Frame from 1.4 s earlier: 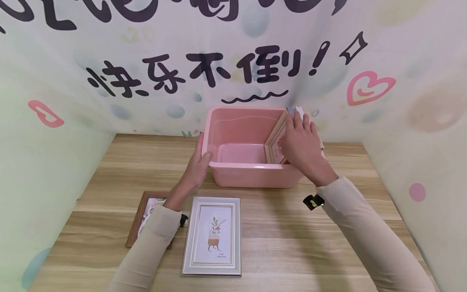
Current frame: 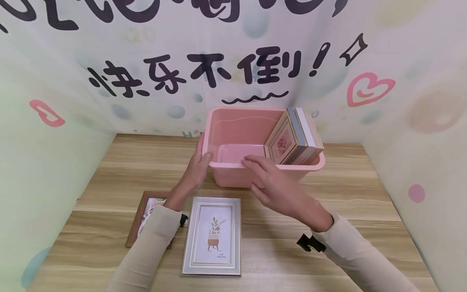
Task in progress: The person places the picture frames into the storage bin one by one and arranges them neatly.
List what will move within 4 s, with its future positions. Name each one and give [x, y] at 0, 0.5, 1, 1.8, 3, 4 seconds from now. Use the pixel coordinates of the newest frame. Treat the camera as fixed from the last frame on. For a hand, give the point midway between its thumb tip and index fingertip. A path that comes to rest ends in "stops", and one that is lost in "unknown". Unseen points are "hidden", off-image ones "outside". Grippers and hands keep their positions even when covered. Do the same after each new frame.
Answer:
white picture frame with plant print: [213, 235] [213, 235] [213, 235] [213, 235] [220, 238] [238, 224]
right hand: [245, 171] [230, 194] [223, 204] [222, 201] [225, 203] [240, 189]

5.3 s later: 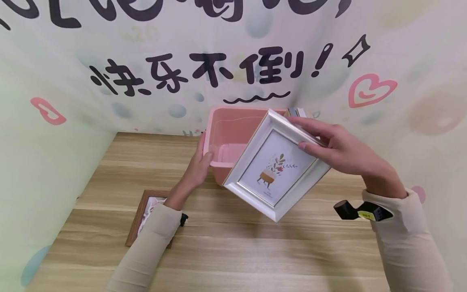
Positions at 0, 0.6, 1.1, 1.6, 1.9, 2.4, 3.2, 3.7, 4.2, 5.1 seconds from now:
white picture frame with plant print: [277, 165] [285, 135] [288, 116] [285, 108] [284, 113] [280, 122] [275, 135] [272, 137] stops
right hand: [291, 134] [305, 105] [308, 84] [302, 76] [297, 83] [293, 98] [281, 116] [275, 122] [273, 125] [279, 130]

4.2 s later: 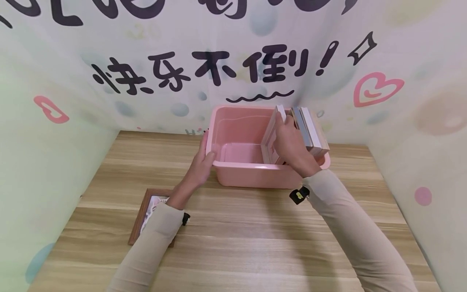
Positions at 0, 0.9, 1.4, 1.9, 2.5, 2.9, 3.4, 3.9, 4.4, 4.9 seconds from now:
brown wooden picture frame: [155, 217] [155, 217] [155, 217] [155, 217] [155, 217] [155, 217] [155, 217] [157, 218] [158, 216] [164, 198]
left hand: [210, 139] [211, 138] [210, 139] [211, 139] [211, 139] [207, 139] [186, 167] [176, 192] [176, 194] [179, 176]
right hand: [276, 124] [283, 130] [290, 124] [307, 138] [310, 141] stops

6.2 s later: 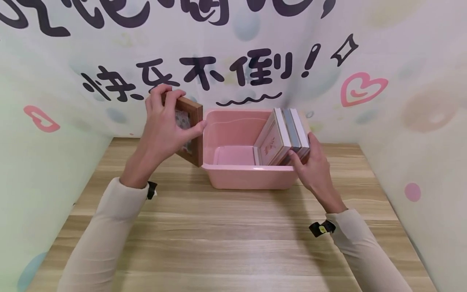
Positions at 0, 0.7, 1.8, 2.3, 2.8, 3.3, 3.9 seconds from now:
brown wooden picture frame: [182, 130] [230, 108] [271, 119] [268, 133] [263, 142] [262, 146] [266, 145]
left hand: [194, 109] [239, 92] [278, 108] [275, 127] [267, 140] [266, 148] [271, 131]

